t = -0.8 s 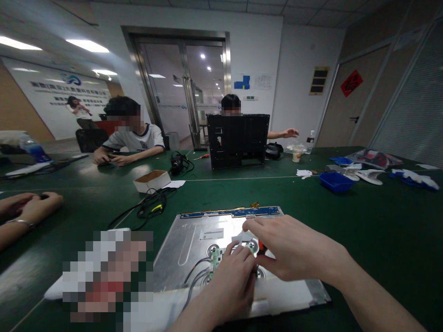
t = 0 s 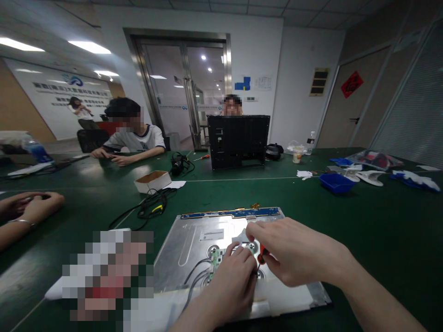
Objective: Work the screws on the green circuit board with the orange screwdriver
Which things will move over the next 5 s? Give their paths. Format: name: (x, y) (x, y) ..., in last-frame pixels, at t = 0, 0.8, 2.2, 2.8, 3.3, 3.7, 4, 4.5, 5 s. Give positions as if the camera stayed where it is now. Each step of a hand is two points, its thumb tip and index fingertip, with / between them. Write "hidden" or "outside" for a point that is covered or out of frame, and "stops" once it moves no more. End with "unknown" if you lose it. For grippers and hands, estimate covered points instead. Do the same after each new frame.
right hand: (266, 259)/(254, 248) (262, 248)/(255, 238) (259, 250)/(251, 239) (260, 250)/(251, 239) (263, 249)/(251, 237) (262, 254)/(248, 238) stops

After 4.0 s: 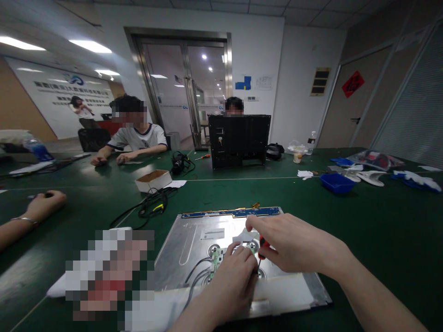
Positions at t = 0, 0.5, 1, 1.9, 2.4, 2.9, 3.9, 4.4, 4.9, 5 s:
right hand: (264, 248)/(251, 235) (266, 252)/(251, 238) (265, 251)/(251, 237) (263, 246)/(257, 236) (265, 251)/(253, 239) (264, 254)/(248, 241) (258, 249)/(251, 235) (261, 246)/(251, 234) (263, 250)/(255, 246) (260, 251)/(256, 244)

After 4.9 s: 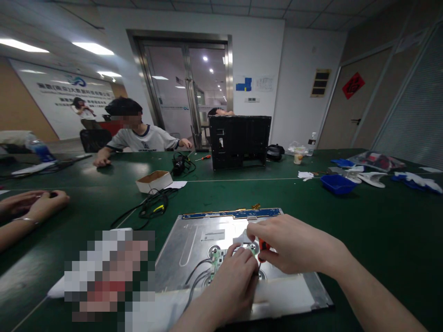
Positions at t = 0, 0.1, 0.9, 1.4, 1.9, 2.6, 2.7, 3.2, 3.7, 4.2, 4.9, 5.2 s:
orange-handled screwdriver: (262, 251) (264, 249) (264, 251) (261, 246) (262, 249) (268, 245) (266, 246) (264, 245) (264, 240) (257, 243) (261, 248) (263, 245)
right hand: (264, 252)/(255, 247) (261, 252)/(256, 245) (263, 256)/(254, 242) (253, 247)/(262, 246) (265, 248)/(261, 245) (256, 240)/(257, 234) (258, 242)/(261, 233) (258, 239)/(257, 231) (263, 237)/(260, 224) (261, 243)/(253, 228) (268, 249)/(260, 234) (259, 245)/(262, 232)

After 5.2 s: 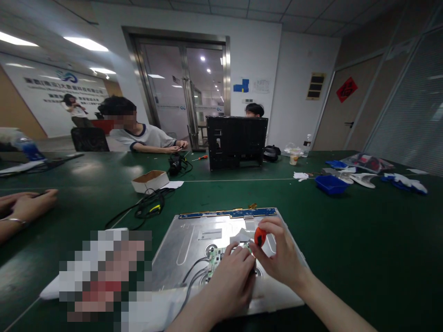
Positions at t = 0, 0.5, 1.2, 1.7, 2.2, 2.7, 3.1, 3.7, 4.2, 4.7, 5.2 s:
right hand: (255, 242)/(258, 229) (255, 242)/(258, 227) (257, 237)/(258, 225) (258, 237)/(263, 225) (263, 240)/(259, 227) (265, 242)/(261, 227) (258, 245)/(261, 230) (260, 241)/(257, 224) stops

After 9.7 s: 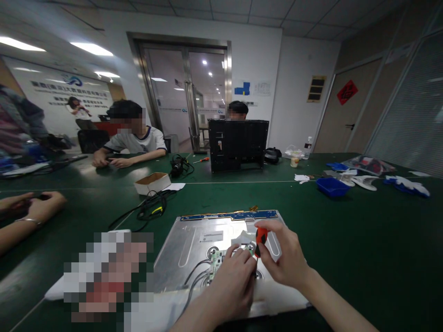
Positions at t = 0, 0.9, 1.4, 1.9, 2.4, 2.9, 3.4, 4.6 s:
right hand: (262, 246)/(258, 231) (252, 253)/(250, 245) (259, 247)/(247, 239) (253, 247)/(252, 240) (253, 253)/(250, 239) (252, 257)/(251, 243) (252, 256)/(250, 244) (260, 251)/(250, 241)

